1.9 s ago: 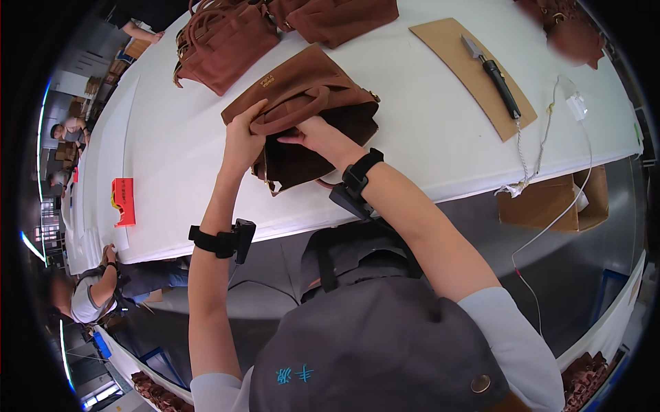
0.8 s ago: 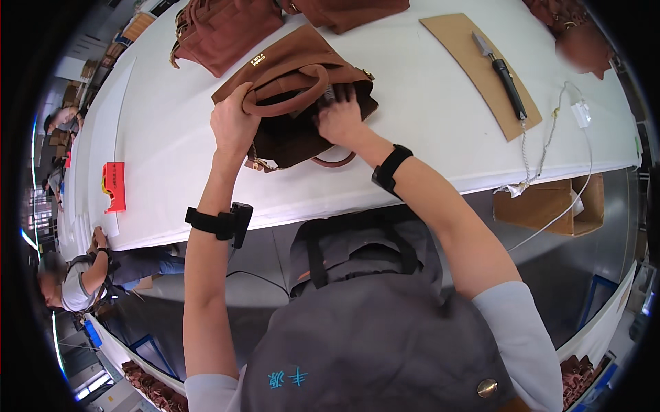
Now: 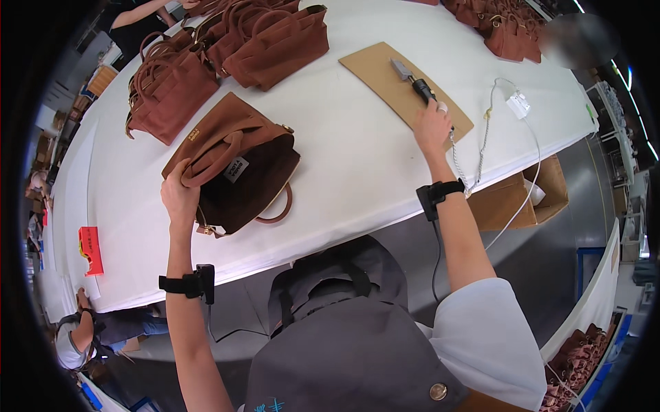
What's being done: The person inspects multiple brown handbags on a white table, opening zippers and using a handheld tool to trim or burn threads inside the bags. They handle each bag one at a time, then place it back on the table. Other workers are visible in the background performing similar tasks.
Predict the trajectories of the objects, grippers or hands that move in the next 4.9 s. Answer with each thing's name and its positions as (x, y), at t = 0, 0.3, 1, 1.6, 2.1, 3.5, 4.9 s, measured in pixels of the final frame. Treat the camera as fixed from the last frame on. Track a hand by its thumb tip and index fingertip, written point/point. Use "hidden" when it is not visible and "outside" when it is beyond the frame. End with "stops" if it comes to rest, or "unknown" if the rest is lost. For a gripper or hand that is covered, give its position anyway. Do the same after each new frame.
black-handled heated tool: (421, 89) (421, 97) (285, 183) (242, 224) (248, 216) (288, 100) (435, 93)
brown handbag: (233, 163) (233, 161) (234, 158) (235, 160) (235, 159) (93, 209) (94, 211)
brown handbag: (173, 98) (173, 98) (173, 98) (173, 98) (173, 98) (173, 98) (201, 131)
left hand: (191, 171)/(189, 159) (191, 169)/(191, 158) (198, 171)/(197, 156) (199, 174)/(199, 158) (200, 173)/(200, 160) (82, 237)/(85, 237) (164, 126)/(162, 128)
right hand: (422, 110)/(431, 102) (423, 119)/(428, 112) (315, 207)/(314, 175) (277, 247)/(271, 217) (279, 239)/(275, 209) (311, 121)/(311, 112) (434, 112)/(440, 108)

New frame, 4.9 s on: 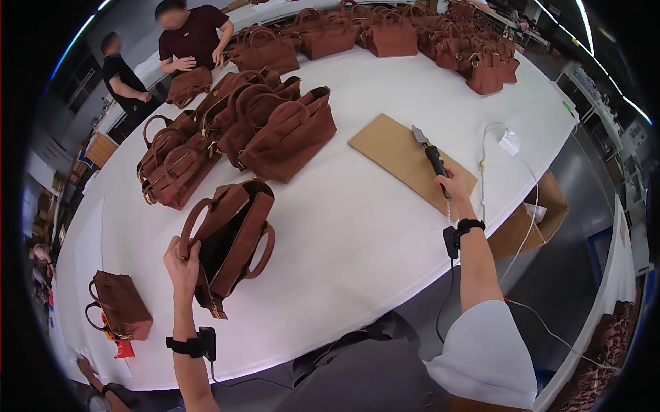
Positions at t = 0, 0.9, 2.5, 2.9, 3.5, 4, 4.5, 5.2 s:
black-handled heated tool: (433, 157) (408, 174) (408, 174) (405, 171) (386, 258) (328, 265) (327, 275) (306, 317)
brown handbag: (232, 244) (265, 244) (269, 250) (271, 251) (269, 251) stops
left hand: (193, 242)/(191, 244) (254, 255)/(249, 245) (240, 265)/(236, 250) (244, 266)/(240, 253) (243, 272)/(241, 253) (247, 268)/(244, 254) stops
right hand: (436, 177)/(440, 170) (295, 268)/(285, 261) (291, 287)/(281, 270) (408, 188)/(414, 172) (414, 280)/(406, 254) (349, 288)/(345, 262) (348, 298)/(344, 270) (340, 323)/(331, 299)

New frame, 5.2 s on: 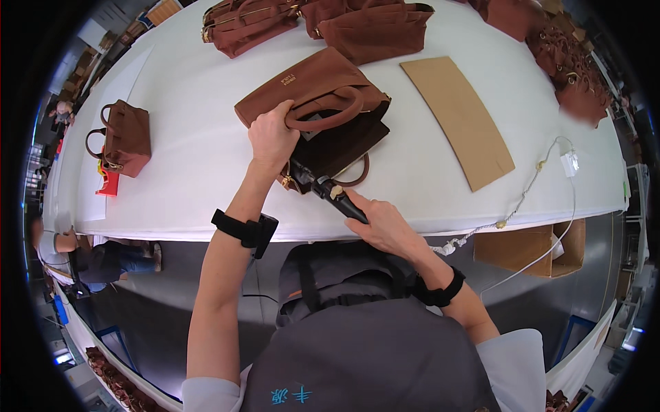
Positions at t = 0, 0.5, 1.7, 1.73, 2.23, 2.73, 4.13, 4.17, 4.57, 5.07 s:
black-handled heated tool: (327, 190) (433, 112) (482, 112) (480, 107) (482, 116) (482, 116) (482, 116) (482, 116) (482, 116) (479, 125)
brown handbag: (315, 115) (187, 106) (144, 122) stops
brown handbag: (254, 28) (254, 28) (255, 32) (256, 37) (301, 100) (310, 113) (322, 132) (320, 132) (323, 128) (328, 128)
left hand: (290, 116)/(292, 102) (153, 125)/(154, 124) (244, 20)/(233, 30) (243, 21)/(232, 32) (288, 110)/(288, 83) (271, 105)/(282, 85) (272, 131)/(299, 103) (272, 132)/(299, 104) (281, 115)/(294, 88) (297, 117)/(301, 95)
right hand: (356, 218)/(358, 189) (454, 154)/(450, 136) (475, 132)/(484, 126) (465, 123)/(474, 115) (314, 98)/(309, 86) (335, 171)/(327, 164) (320, 163)/(321, 137) (313, 166)/(313, 140) (368, 148)/(366, 142) (476, 150)/(472, 148)

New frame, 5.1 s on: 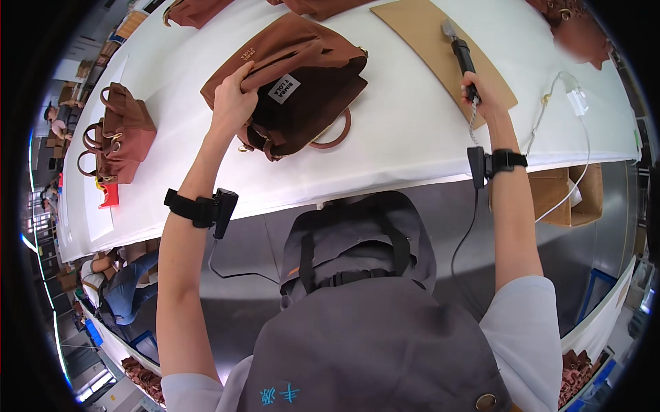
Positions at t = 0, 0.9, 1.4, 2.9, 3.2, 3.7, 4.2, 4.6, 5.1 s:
black-handled heated tool: (462, 56) (340, 117) (319, 132) (485, 54) (482, 71) (466, 52) stops
brown handbag: (286, 85) (284, 87) (283, 87) (146, 112) (149, 105) stops
brown handbag: (198, 9) (198, 9) (198, 9) (198, 9) (198, 9) (207, 5) (257, 64) (275, 76) (284, 82)
right hand: (463, 82)/(459, 81) (371, 151)/(361, 116) (353, 168)/(343, 132) (484, 78)/(485, 76) (484, 102)/(490, 101) (493, 69)/(497, 60) (285, 84)/(269, 69) (334, 131)/(320, 129) (250, 99)/(247, 99)

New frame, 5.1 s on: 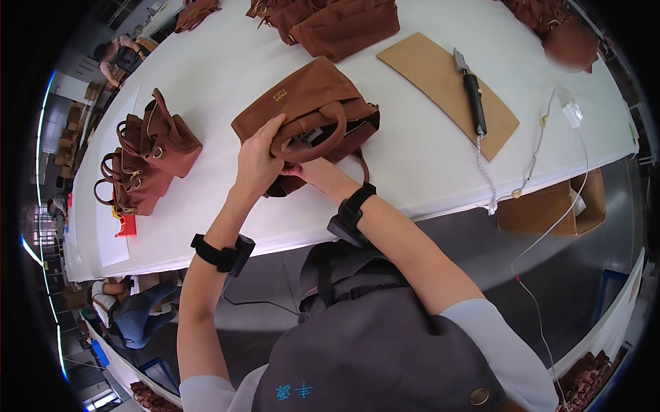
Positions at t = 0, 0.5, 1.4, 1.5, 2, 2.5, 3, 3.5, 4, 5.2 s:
brown handbag: (306, 122) (309, 124) (320, 129) (320, 126) (328, 123) (326, 121) (322, 123) (333, 120) (330, 125) (317, 109)
left hand: (284, 140)/(283, 115) (258, 136)/(261, 114) (281, 134)/(278, 122) (277, 126)/(280, 121) (289, 127)/(290, 116) (289, 146)/(290, 117) (292, 148)/(286, 125) (311, 158)/(296, 124) (319, 164)/(303, 125) (283, 115)/(278, 106)
right hand: (279, 140)/(275, 139) (318, 147)/(310, 139) (285, 157)/(282, 155) (317, 135)/(306, 127) (294, 167)/(292, 164) (296, 138)/(293, 140) (327, 172)/(318, 159) (317, 168)/(310, 146) (326, 152)/(323, 117) (352, 147)/(345, 132)

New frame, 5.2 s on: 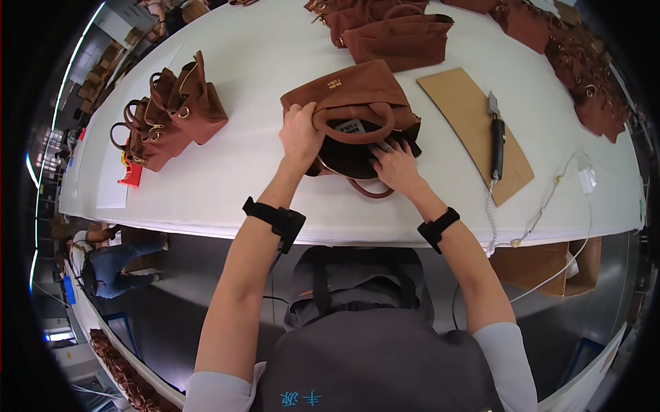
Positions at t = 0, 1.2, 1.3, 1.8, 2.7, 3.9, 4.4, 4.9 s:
black-handled heated tool: (498, 133) (426, 183) (416, 169) (368, 185) (407, 164) (490, 127) stops
brown handbag: (351, 116) (355, 120) (357, 120) (355, 121) (353, 121) (255, 76) (245, 82) (212, 85)
left hand: (319, 113)/(316, 103) (319, 122)/(322, 109) (322, 120)/(324, 106) (321, 124)/(323, 109) (323, 130)/(325, 116) (227, 87)/(227, 97) (141, 113)/(137, 111) (137, 114)/(144, 113)
right hand: (374, 162)/(371, 146) (449, 226)/(453, 201) (426, 204)/(435, 177) (389, 218)/(394, 189) (413, 205)/(423, 178) (404, 133)/(413, 110) (258, 38)/(260, 49) (207, 46)/(208, 49)

